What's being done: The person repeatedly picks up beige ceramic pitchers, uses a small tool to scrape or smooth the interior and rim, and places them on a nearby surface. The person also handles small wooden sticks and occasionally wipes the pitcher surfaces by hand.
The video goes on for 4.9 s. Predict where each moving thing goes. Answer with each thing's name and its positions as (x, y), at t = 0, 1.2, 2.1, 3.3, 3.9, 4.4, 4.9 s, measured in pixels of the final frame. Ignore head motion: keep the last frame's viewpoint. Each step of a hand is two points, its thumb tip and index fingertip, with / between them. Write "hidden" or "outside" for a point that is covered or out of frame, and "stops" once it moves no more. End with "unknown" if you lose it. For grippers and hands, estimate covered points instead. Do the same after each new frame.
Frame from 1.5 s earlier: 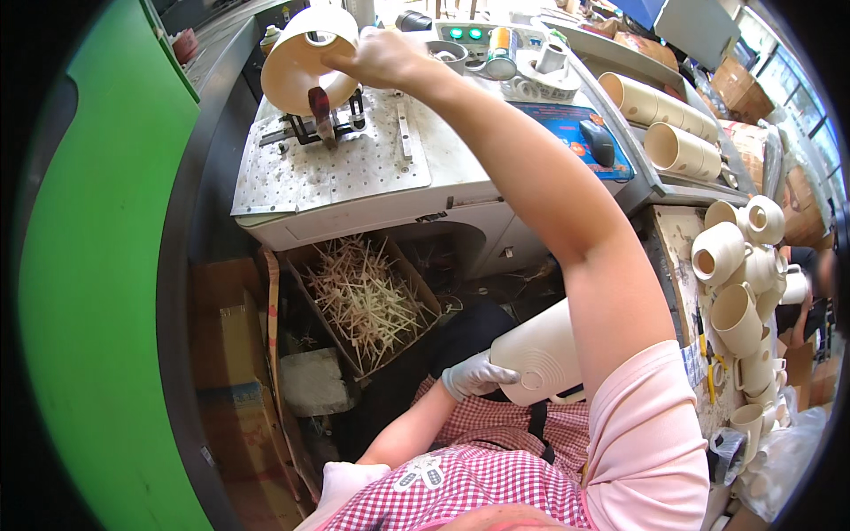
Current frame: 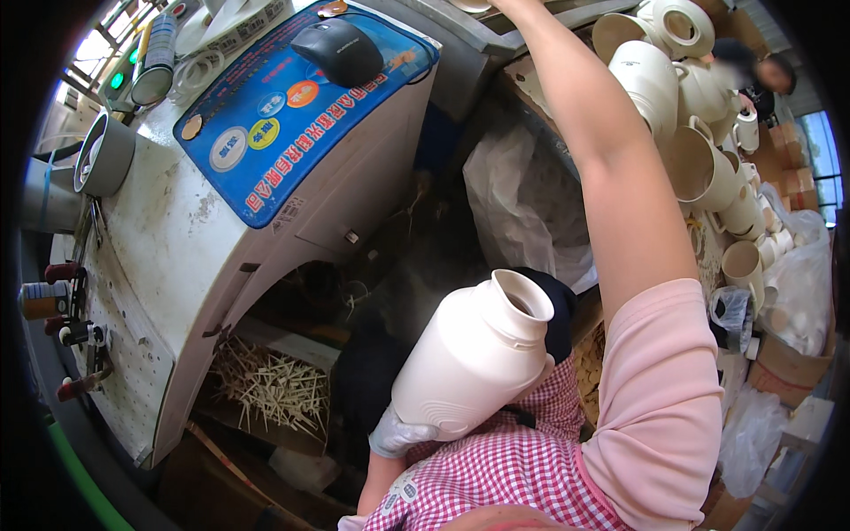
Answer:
beige pitcher: (471, 356) (473, 387) (460, 389) (471, 386) (477, 394) (473, 408) (468, 415)
small tan disc: hidden hidden (489, 421) (477, 418) (468, 420) (477, 415) (480, 417)
yellow and black handled knife: (671, 277) (671, 277) (671, 277) (671, 277) (640, 184) (599, 379) (538, 374)
left hand: (432, 430)/(436, 373) (444, 436)/(448, 410) (475, 436)/(463, 410) (459, 430)/(456, 402) (477, 430)/(459, 402) (467, 443)/(460, 406) (472, 444)/(467, 411)
right hand: outside (583, 334)/(584, 323) (499, 419)/(499, 413) (488, 422)/(522, 391) (640, 191)/(643, 177) (580, 351)/(553, 341) (521, 426)/(492, 425)

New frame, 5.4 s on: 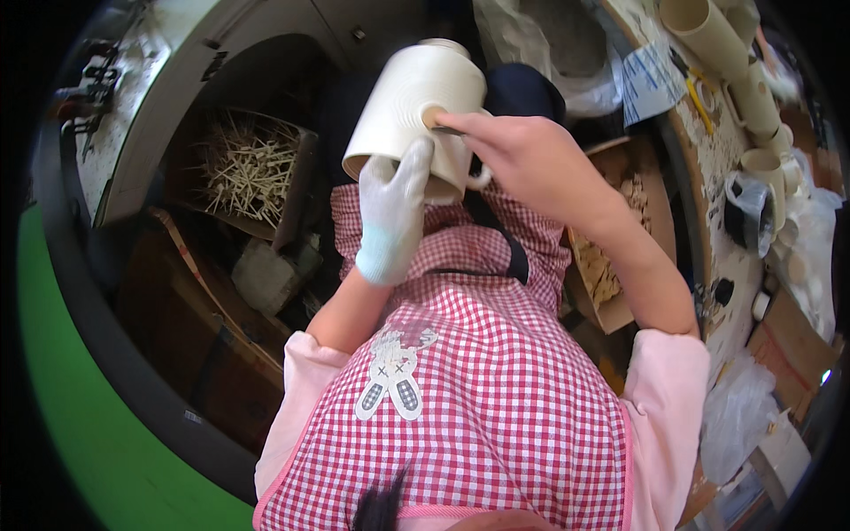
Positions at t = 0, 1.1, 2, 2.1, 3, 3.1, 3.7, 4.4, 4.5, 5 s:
beige pitcher: (417, 117) (361, 105) hidden hidden hidden hidden hidden hidden hidden hidden
beige pitcher: hidden hidden hidden hidden (182, 294) (182, 294) (213, 307) (199, 324) (182, 286) (476, 175)
small tan disc: (434, 118) (353, 181) hidden hidden hidden hidden hidden hidden hidden hidden
yellow and black handled knife: (454, 131) (678, 60) stops
beige plastic sprue stick: hidden hidden hidden hidden hidden hidden hidden hidden (146, 219) (460, 136)
left hand: (421, 138)/(426, 129) (318, 154)/(307, 125) unknown
right hand: (482, 136)/(452, 101) outside (495, 67)/(489, 62) (494, 69)/(489, 63) (512, 84)/(513, 77) (514, 83)/(516, 76) (492, 91)/(490, 86) (462, 89)/(463, 83) (430, 95)/(426, 79) (465, 196)/(441, 101)

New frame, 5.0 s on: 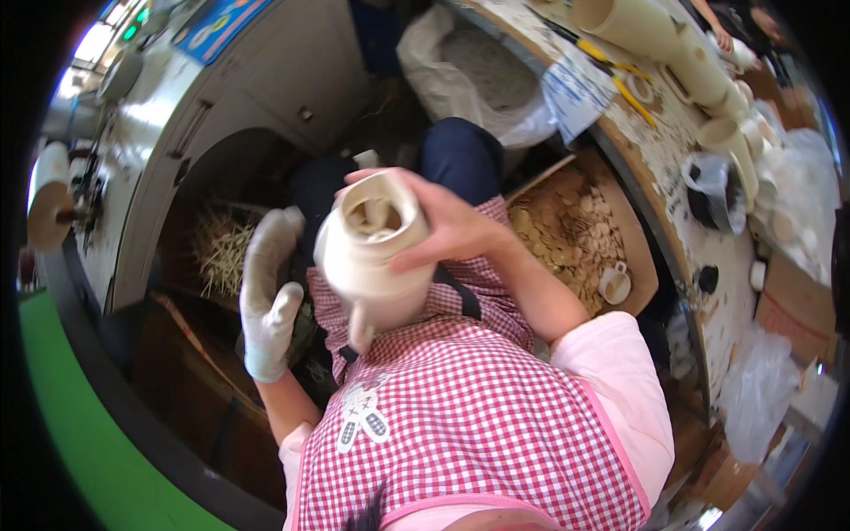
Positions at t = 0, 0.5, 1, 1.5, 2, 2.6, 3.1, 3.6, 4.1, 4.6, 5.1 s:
beige pitcher: (377, 259) (369, 242) (259, 282) (279, 302) (281, 301) (282, 307) (159, 323) (157, 324) (261, 262) (280, 279) (290, 310)
yellow and black handled knife: (576, 40) (561, 32) (409, 195) (331, 277) (339, 272) (385, 304) (589, 57) stops
beige plastic sprue stick: (377, 216) (311, 276) (280, 310) (301, 323) (349, 328) (342, 336) hidden hidden hidden hidden hidden
translucent sealing ring: hidden hidden hidden hidden hidden hidden hidden hidden hidden (453, 134) (313, 274)
left hand: (296, 285)/(287, 227) (357, 308)/(335, 258) (319, 307)/(278, 284) (338, 329)/(304, 296) (360, 307)/(330, 304) (354, 313)/(327, 312) (151, 324)/(123, 344) (129, 363)/(125, 358) (205, 289)/(183, 261) (348, 291)/(224, 235) (358, 308)/(262, 254)
right hand: (389, 270)/(359, 187) (572, 44)/(569, 29) (430, 185)/(416, 201) (372, 278)/(367, 253) (342, 269)/(374, 270) (357, 306)/(381, 321) (525, 52)/(534, 44) (524, 85)/(519, 74) (504, 95)/(505, 86) (460, 162)/(458, 142) (348, 299)/(306, 267)

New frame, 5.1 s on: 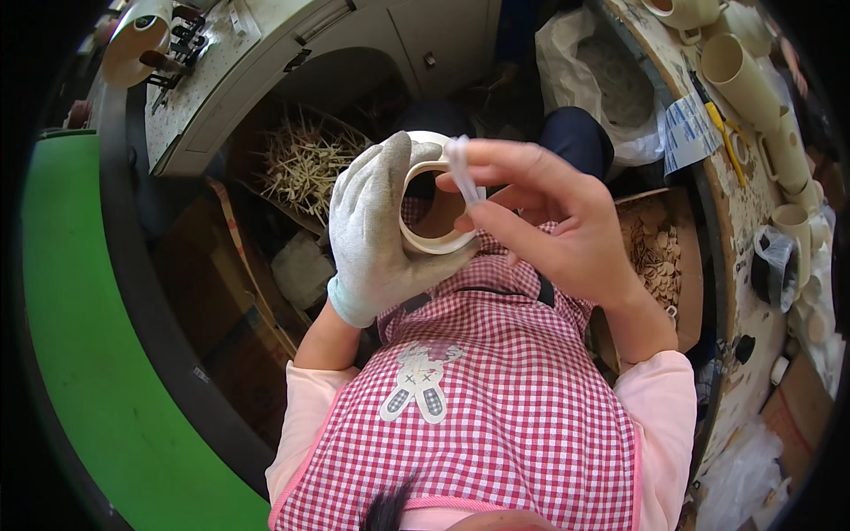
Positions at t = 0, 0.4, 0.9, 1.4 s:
beige pitcher: (428, 196) (431, 192) (452, 180) (528, 140)
left hand: (466, 238)/(407, 135) (487, 251)/(458, 156) (484, 233)/(461, 119) (456, 153)/(485, 129)
right hand: (486, 213)/(462, 160) (472, 245)/(453, 220) (476, 242)/(466, 208) (631, 102)/(623, 95)

